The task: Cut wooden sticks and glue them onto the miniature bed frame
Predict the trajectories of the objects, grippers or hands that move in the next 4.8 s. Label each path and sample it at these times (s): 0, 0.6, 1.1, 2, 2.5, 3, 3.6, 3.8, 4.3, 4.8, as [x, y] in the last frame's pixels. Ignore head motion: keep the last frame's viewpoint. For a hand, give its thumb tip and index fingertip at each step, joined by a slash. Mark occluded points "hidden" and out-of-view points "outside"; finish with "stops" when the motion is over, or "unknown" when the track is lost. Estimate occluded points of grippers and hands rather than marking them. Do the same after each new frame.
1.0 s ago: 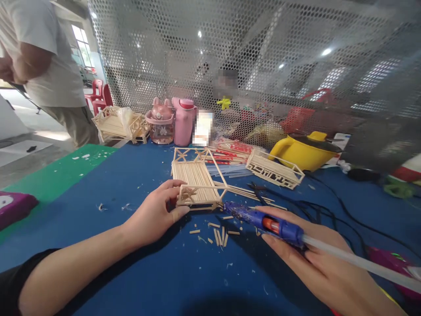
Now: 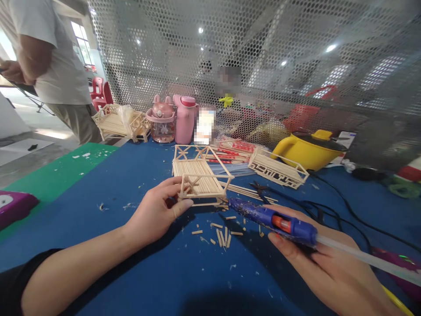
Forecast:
blue hot glue gun: [276, 222] [278, 217] [277, 218] [272, 218] [267, 222] [342, 206] [280, 159] [284, 158] [294, 164] [294, 164]
short wooden stick piece: [237, 233] [237, 233] [237, 233] [237, 233] [237, 233] [237, 233] [237, 233] [237, 233] [234, 234] [227, 215]
left hand: [190, 200]/[197, 194] [193, 201]/[199, 192] [192, 202]/[199, 195] [192, 204]/[202, 195] [191, 204]/[201, 195] [188, 199]/[196, 195] [189, 199]/[194, 198] [187, 198]/[195, 197] [188, 203]/[194, 204] [190, 214]/[189, 181]
right hand: [273, 232]/[264, 211] [275, 229]/[268, 206] [275, 231]/[269, 208] [274, 231]/[267, 210] [273, 233]/[263, 212] [328, 211]/[320, 192] [284, 161]/[281, 158] [290, 159]/[289, 149] [235, 232]/[236, 240] [234, 216]/[230, 220]

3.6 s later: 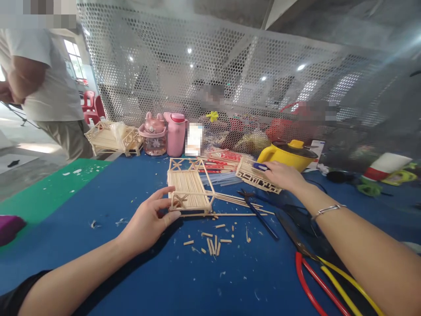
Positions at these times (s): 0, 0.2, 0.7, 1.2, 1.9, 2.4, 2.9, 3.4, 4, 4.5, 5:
blue hot glue gun: [262, 167] [263, 167] [272, 171] stops
short wooden stick piece: [226, 241] [226, 241] [222, 242] [213, 224] [216, 205] [210, 205] hidden hidden hidden hidden hidden
left hand: [179, 211]/[184, 209] [177, 210]/[184, 208] [178, 215]/[183, 215] [180, 225]/[179, 193] [168, 221]/[169, 183] [210, 238]/[208, 232] [201, 221]/[199, 198] [199, 215]/[200, 199] [196, 211]/[213, 191] [206, 237]/[203, 211] [210, 213]/[209, 205]
right hand: [265, 169]/[262, 166] [267, 168]/[266, 159] [223, 239]/[224, 247] [219, 224]/[217, 228] [223, 203]/[217, 194] [208, 199]/[205, 197] [206, 204]/[207, 200] [205, 209]/[204, 204] [207, 209]/[205, 207] [209, 209]/[208, 210] [211, 211]/[212, 212]

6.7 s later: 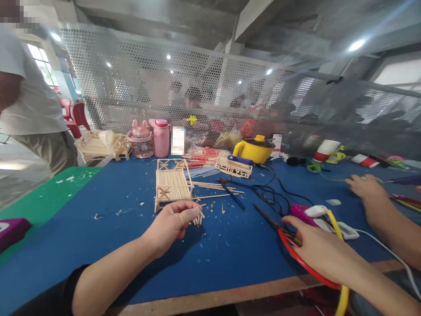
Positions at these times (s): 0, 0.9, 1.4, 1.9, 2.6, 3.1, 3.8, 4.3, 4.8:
scissors with red and yellow handles: [286, 235] [230, 215] [218, 210] [226, 219] [248, 226] [252, 232] stops
blue-handled cutting pliers: [231, 189] [231, 189] [231, 189] [231, 189] [231, 189] [229, 187] [217, 161] [235, 191] [224, 208]
short wooden stick piece: [201, 213] [199, 214] [203, 219] [201, 214] [198, 210] [202, 214] [213, 197] [231, 238] [203, 201]
left hand: [200, 209]/[198, 212] [202, 216]/[202, 216] [202, 221]/[203, 213] [200, 216]/[202, 219] [198, 211]/[200, 220] [202, 215]/[204, 223] [216, 196]/[217, 205] [232, 241]/[234, 248] [207, 202]/[207, 210]
right hand: [287, 238]/[280, 221] [215, 223]/[218, 206] [203, 218]/[212, 201] [214, 229]/[214, 211] [240, 241]/[234, 218] [232, 194]/[238, 200] [241, 172]/[243, 192] [233, 220]/[207, 198] [250, 229]/[227, 201]

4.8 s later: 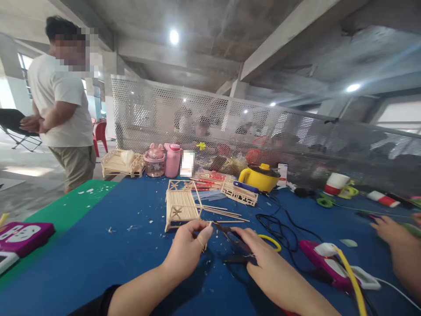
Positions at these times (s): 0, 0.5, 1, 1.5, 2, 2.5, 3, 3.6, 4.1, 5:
blue-handled cutting pliers: [228, 233] [229, 240] [230, 242] [230, 245] [234, 251] [233, 250] [229, 248] [227, 241] [243, 215] [234, 213]
short wooden stick piece: [210, 224] [213, 230] [214, 233] [215, 238] [216, 239] [215, 236] [213, 234] [210, 227] [218, 243] [205, 233]
left hand: [213, 225]/[213, 233] [214, 231]/[216, 238] [216, 235]/[219, 243] [217, 239]/[212, 255] [218, 242]/[218, 256] [217, 236]/[218, 252] [215, 232]/[212, 254] [214, 229]/[213, 243] [220, 242]/[221, 251] [208, 236]/[209, 246]
right hand: [253, 259]/[231, 227] [254, 271]/[230, 230] [250, 268]/[228, 235] [250, 269]/[228, 239] [247, 271]/[230, 269] [250, 274]/[233, 269] [242, 264]/[221, 239] [239, 255]/[223, 237] [252, 230]/[242, 210] [204, 233]/[201, 232]

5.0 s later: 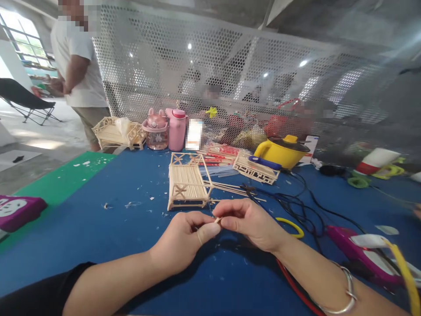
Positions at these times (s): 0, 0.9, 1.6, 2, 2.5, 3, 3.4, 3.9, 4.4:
blue hot glue gun: [266, 162] [266, 162] [266, 162] [266, 162] [266, 162] [266, 162] [261, 161] [282, 144] [259, 188]
short wooden stick piece: [217, 220] hidden [206, 193] [201, 191] [201, 190] hidden hidden hidden hidden
left hand: [221, 225]/[222, 235] [182, 203]/[181, 186] [182, 223]/[162, 173] [179, 201]/[174, 168] [179, 201]/[176, 170] [190, 231]/[195, 214] [216, 259]/[210, 262] [198, 203]/[200, 190] [198, 202]/[196, 205]
right hand: [217, 222]/[212, 218] [213, 215]/[209, 217] [214, 195]/[207, 195] [206, 192]/[205, 194] [208, 191]/[204, 191] [241, 182]/[236, 171] [268, 165]/[266, 155] [267, 150]/[267, 153] [254, 195]/[248, 181]

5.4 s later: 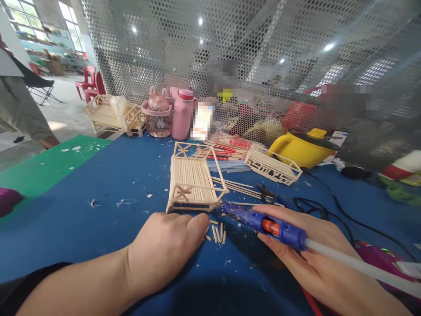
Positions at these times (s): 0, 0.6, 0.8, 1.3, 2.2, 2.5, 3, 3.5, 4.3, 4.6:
blue hot glue gun: [266, 225] [321, 165] [314, 160] [287, 161] [283, 158] [283, 159] [290, 161] [333, 166] stops
scissors with red and yellow handles: [303, 285] [303, 285] [303, 285] [303, 285] [303, 285] [303, 285] [303, 285] [342, 292] [348, 286] [348, 286]
left hand: [199, 229]/[197, 235] [203, 205]/[204, 202] [204, 203]/[205, 199] [203, 202]/[203, 199] [209, 201]/[208, 199] [208, 201]/[206, 200] [207, 201]/[206, 200] [209, 200]/[208, 200] [211, 201]/[210, 203] [210, 198]/[210, 206]
right hand: [265, 231]/[255, 210] [314, 177]/[310, 169] [313, 168]/[312, 164] [283, 163]/[286, 151] [284, 162]/[280, 155] [284, 163]/[280, 155] [303, 169]/[297, 153] [279, 270]/[273, 252] [229, 204]/[219, 198] [238, 206]/[230, 175]

